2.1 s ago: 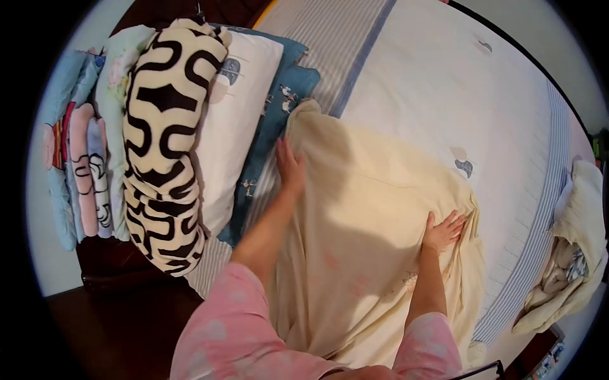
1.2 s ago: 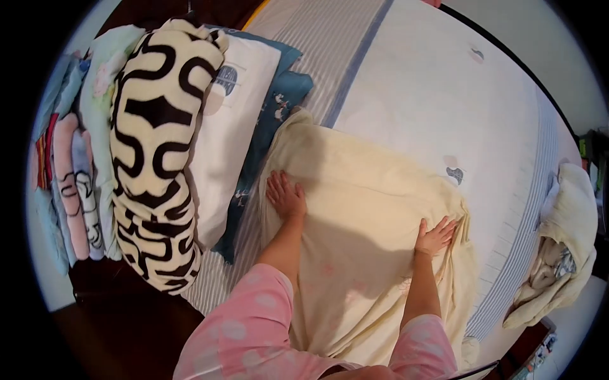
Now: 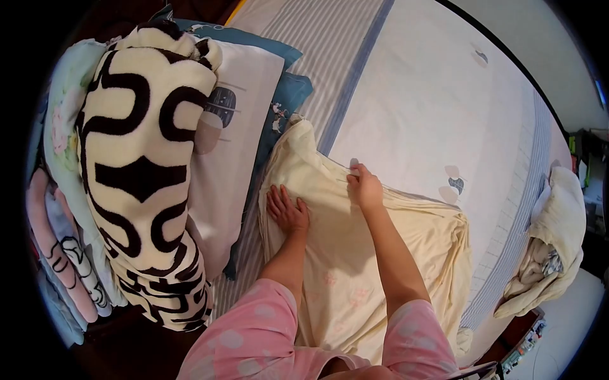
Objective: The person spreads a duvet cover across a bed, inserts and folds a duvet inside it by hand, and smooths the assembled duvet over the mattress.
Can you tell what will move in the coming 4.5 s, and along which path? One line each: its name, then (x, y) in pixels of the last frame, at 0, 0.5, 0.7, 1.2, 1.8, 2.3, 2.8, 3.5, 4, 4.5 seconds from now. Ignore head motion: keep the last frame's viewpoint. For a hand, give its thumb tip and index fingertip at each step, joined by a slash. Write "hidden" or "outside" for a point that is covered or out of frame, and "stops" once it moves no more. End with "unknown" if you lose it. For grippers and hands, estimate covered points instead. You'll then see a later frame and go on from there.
pale yellow duvet cover: (360, 266) (359, 246) (350, 243) (363, 249) (379, 262) (377, 256) (375, 256) (355, 286) (341, 313) (339, 337)
left hand: (298, 199)/(282, 185) (297, 199)/(280, 185) (298, 199)/(282, 185) (299, 199)/(283, 185) (300, 198)/(286, 187) (299, 199)/(286, 186) (299, 200)/(284, 187) (268, 256)/(264, 246) (281, 346)/(276, 341) (275, 355)/(271, 352)
right hand: (354, 175)/(356, 172) (358, 121)/(365, 114) (319, 123)/(324, 113) (429, 181)/(437, 172) (446, 226)/(449, 224) (474, 199)/(473, 197) (405, 258)/(422, 245) (369, 281)/(387, 272) (343, 311)/(347, 303) (313, 362)/(305, 356)

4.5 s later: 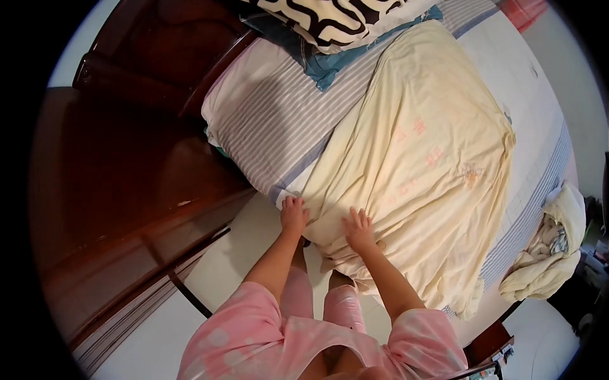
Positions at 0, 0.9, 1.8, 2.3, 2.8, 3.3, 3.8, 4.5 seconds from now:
pale yellow duvet cover: (423, 171) (422, 181) (420, 180) (409, 169) (389, 160) (402, 165) stops
left hand: (306, 208)/(302, 202) (290, 201)/(288, 194) (293, 212)/(291, 210) (248, 210)/(245, 205) (231, 213)/(233, 216) (248, 213)/(240, 210) (328, 240)/(322, 226) (415, 346)/(417, 329)
right hand: (350, 233)/(346, 218) (329, 224)/(333, 222) (325, 221)/(325, 217) (261, 147)/(261, 142) (234, 134)/(234, 118) (282, 190)/(291, 165) (381, 285)/(398, 271) (417, 359)/(426, 355)

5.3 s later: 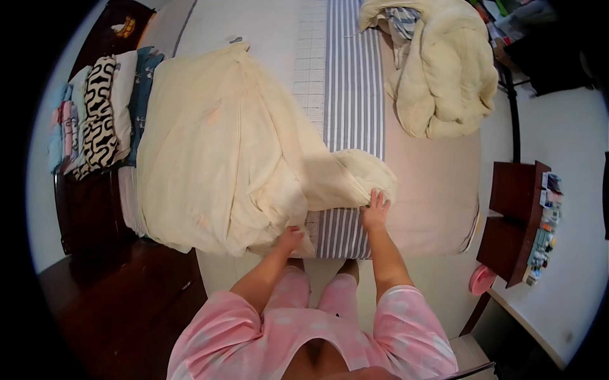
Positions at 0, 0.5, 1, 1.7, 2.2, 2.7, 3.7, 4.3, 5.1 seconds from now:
pale yellow duvet cover: (238, 157) (234, 163) (217, 210) (209, 262) (191, 273) (176, 312) (175, 333) (173, 324) (178, 316)
left hand: (300, 234)/(295, 227) (218, 233)/(209, 223) (372, 237)/(363, 218) (386, 259)/(351, 221) (296, 238)/(301, 226) (260, 318)/(267, 299) (310, 336)/(308, 334) (225, 337)/(219, 335) (220, 330)/(216, 327)
right hand: (364, 211)/(363, 203) (387, 175)/(385, 170) (394, 225)/(387, 210) (412, 207)/(417, 177) (430, 234)/(441, 173) (325, 309)/(322, 298) outside/(339, 377) (411, 315)/(418, 311) (386, 303)/(381, 298)

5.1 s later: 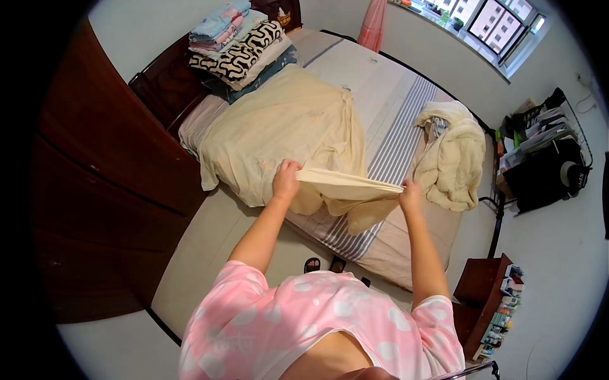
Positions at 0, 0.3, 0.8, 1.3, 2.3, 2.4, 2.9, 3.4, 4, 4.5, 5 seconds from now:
pale yellow duvet cover: (290, 142) (299, 145) (308, 158) (386, 196) (422, 262) (422, 266) (443, 255) (465, 251) (336, 191) stops
left hand: (294, 176)/(299, 169) (271, 192)/(273, 183) (268, 223)/(266, 220) (353, 274)/(351, 268) (402, 346)/(397, 341) (403, 347)/(400, 342) (437, 329)/(434, 325) (481, 286)/(474, 281) (472, 252)/(465, 251) (486, 213)/(474, 216) (463, 190)/(448, 198)
right hand: (406, 190)/(405, 184) (437, 193)/(439, 188) (452, 210)/(451, 208) (487, 199)/(480, 195) (501, 227)/(499, 222) (501, 226)/(500, 221) (503, 230)/(502, 227) (495, 253)/(496, 248) (489, 231)/(485, 222) (496, 188)/(494, 176) (491, 162)/(490, 145)

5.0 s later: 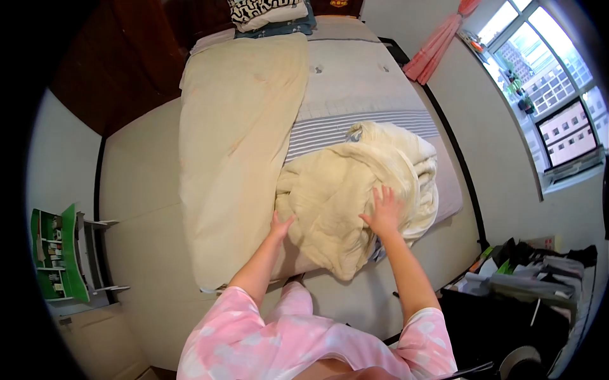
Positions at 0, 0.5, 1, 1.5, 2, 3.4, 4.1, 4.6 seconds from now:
pale yellow duvet cover: (233, 142) (233, 142) (233, 142) (233, 142) (233, 142) (240, 156) (239, 162) (245, 161)
fluffy cream duvet: (354, 195) (353, 196) (372, 191) (422, 167) (417, 165) stops
left hand: (293, 217)/(275, 212) (310, 202)/(288, 198) (347, 173)/(329, 178) (425, 147)/(431, 152) (413, 167)/(409, 166) (236, 222)/(234, 219) (254, 230)/(251, 231) (305, 221)/(298, 217)
right hand: (362, 217)/(376, 187) (369, 178)/(379, 149) (407, 171)/(417, 150) (459, 133)/(466, 121) (430, 144)/(439, 129) (313, 193)/(308, 190) (313, 209)/(310, 208) (292, 186)/(297, 186)

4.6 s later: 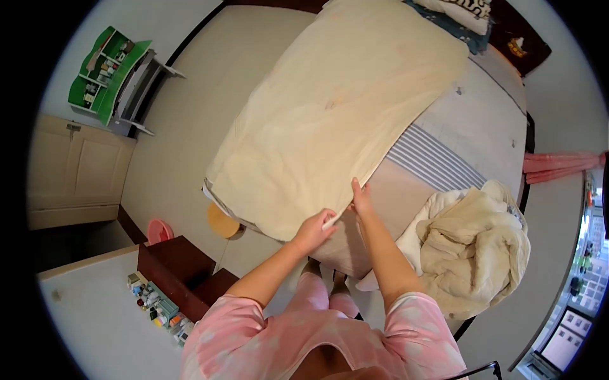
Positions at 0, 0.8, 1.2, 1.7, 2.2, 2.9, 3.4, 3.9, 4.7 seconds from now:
pale yellow duvet cover: (333, 114) (358, 124) (375, 128) (358, 140) (355, 143) (341, 131) (340, 130) (343, 135) (336, 152)
left hand: (335, 227)/(332, 216) (372, 272)/(369, 265) (372, 281)/(374, 275) (368, 267)/(365, 262) (367, 276)/(372, 262) (340, 238)/(342, 240) (345, 270)/(341, 261) (351, 275)/(349, 271) (315, 264)/(310, 244)
right hand: (354, 181)/(358, 182) (431, 216)/(427, 211) (444, 229)/(442, 226) (426, 231)/(425, 228) (383, 258)/(374, 261) (353, 259)/(356, 247) (374, 254)/(366, 244) (373, 257)/(367, 250) (401, 304)/(400, 300)

